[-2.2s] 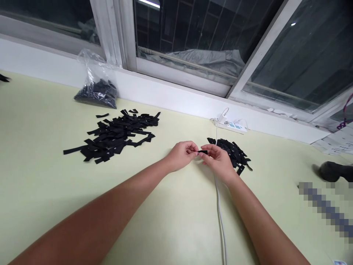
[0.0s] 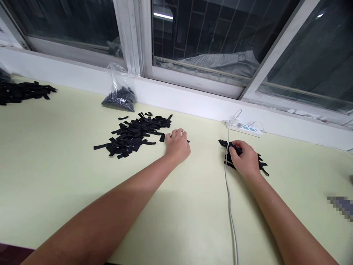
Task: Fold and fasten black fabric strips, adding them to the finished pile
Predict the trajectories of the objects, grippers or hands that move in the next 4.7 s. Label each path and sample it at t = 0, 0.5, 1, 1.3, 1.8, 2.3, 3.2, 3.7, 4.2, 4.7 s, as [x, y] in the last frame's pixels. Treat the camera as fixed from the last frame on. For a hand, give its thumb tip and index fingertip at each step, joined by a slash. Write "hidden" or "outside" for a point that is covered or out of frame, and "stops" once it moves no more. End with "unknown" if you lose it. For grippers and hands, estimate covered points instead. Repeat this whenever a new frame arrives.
black fabric strip: [188, 141] [195, 143] [209, 148] [212, 148] [213, 152] [212, 153] [212, 151] [211, 153] [208, 156] [209, 151]
left hand: [187, 143]/[188, 137] [197, 144]/[197, 146] [210, 144]/[208, 144] [212, 148]/[214, 149] [210, 150]/[211, 150] [207, 151]/[211, 151] [204, 152]/[210, 157] [209, 155]/[212, 155] [205, 155]/[213, 157] [205, 152]/[209, 150]
right hand: [231, 148]/[232, 143] [225, 149]/[224, 146] [210, 154]/[209, 152] [211, 153]/[211, 153] [211, 153]/[217, 155] [211, 153]/[211, 154] [214, 150]/[213, 153] [210, 153]/[208, 154] [210, 156]/[204, 155] [211, 152]/[209, 153]

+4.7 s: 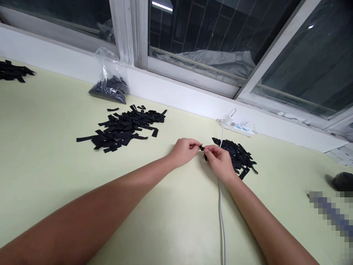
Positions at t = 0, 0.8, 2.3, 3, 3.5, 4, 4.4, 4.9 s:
left hand: [198, 149]/[202, 147] [198, 143]/[198, 141] [203, 147]/[205, 147] [202, 149]/[204, 150] [201, 148]/[203, 149] [201, 148]/[202, 150] [200, 141]/[202, 146] [203, 148]/[203, 151]

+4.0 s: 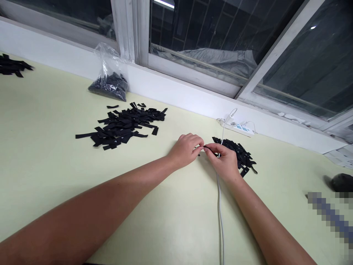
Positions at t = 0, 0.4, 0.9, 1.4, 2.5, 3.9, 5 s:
black fabric strip: [207, 148] [205, 146] [203, 148] [200, 137] [205, 148] stops
small black fastener: [199, 155] [199, 155] [199, 155] [198, 154] [206, 149] hidden hidden
left hand: [201, 147]/[202, 149] [201, 140]/[202, 145] [203, 147]/[203, 150] [196, 137]/[196, 140] [204, 148]/[205, 151] [204, 150]/[203, 150] [202, 150]/[202, 149]
right hand: [207, 150]/[205, 148] [210, 151]/[205, 149] [207, 154]/[202, 152] [200, 156]/[198, 155] [207, 148]/[207, 148] [204, 149]/[204, 152] [205, 150]/[205, 152]

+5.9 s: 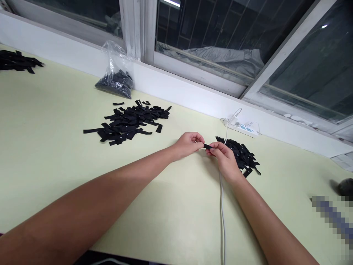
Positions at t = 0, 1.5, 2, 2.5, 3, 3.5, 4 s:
black fabric strip: [159, 128] [159, 128] [194, 142] [202, 146] [207, 149] stops
left hand: [203, 147]/[203, 144] [192, 137]/[193, 134] [193, 144]/[199, 141] [203, 145]/[203, 146] [206, 145]/[206, 145] [203, 147]/[207, 147] [203, 149]/[206, 147]
right hand: [210, 149]/[209, 149] [249, 147]/[247, 142] [234, 144]/[231, 140] [209, 151]/[207, 148] [207, 148]/[208, 146] [207, 148]/[208, 149] [204, 150]/[204, 147]

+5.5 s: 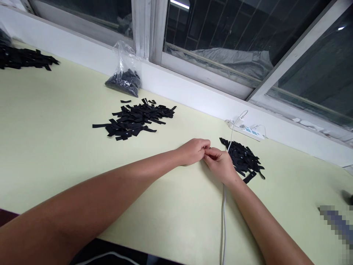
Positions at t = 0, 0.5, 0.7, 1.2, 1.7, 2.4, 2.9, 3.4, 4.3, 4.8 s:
left hand: [202, 152]/[204, 154] [201, 152]/[203, 153] [202, 153]/[203, 153] [201, 150]/[205, 153] [197, 139]/[203, 139] [198, 137]/[205, 138] [202, 143]/[208, 140] [206, 150]/[210, 149] [205, 149]/[208, 149] [207, 150]/[207, 150]
right hand: [204, 156]/[198, 153] [203, 156]/[198, 153] [203, 156]/[198, 154] [204, 153]/[202, 151] [209, 149]/[209, 149] [210, 148]/[210, 149] [210, 149]/[209, 149] [210, 149]/[208, 149] stops

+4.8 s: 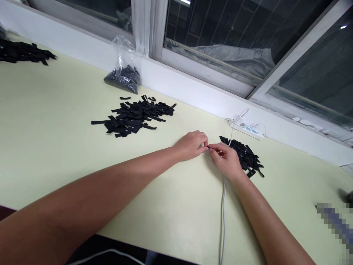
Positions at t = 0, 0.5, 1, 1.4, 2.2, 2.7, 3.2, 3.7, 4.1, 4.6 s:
black fabric strip: [208, 147] [207, 144] [206, 142] [205, 138] [209, 147] [212, 151] [212, 151] [215, 155] stops
small black fastener: [201, 151] [201, 151] [201, 151] [202, 151] [215, 145] hidden hidden hidden hidden hidden
left hand: [207, 148]/[207, 148] [205, 145]/[206, 145] [203, 138]/[203, 141] [201, 136]/[202, 138] [206, 144]/[207, 146] [209, 147]/[210, 150] [211, 147]/[213, 148] [212, 150]/[212, 149] [211, 148]/[214, 148] [208, 148]/[216, 149]
right hand: [211, 149]/[206, 148] [211, 149]/[208, 148] [208, 151]/[205, 150] [204, 153]/[202, 153] [216, 143]/[218, 144] [212, 146]/[214, 146] [213, 147]/[213, 147] [214, 150]/[213, 150] [215, 149]/[213, 149] [215, 152]/[214, 152]

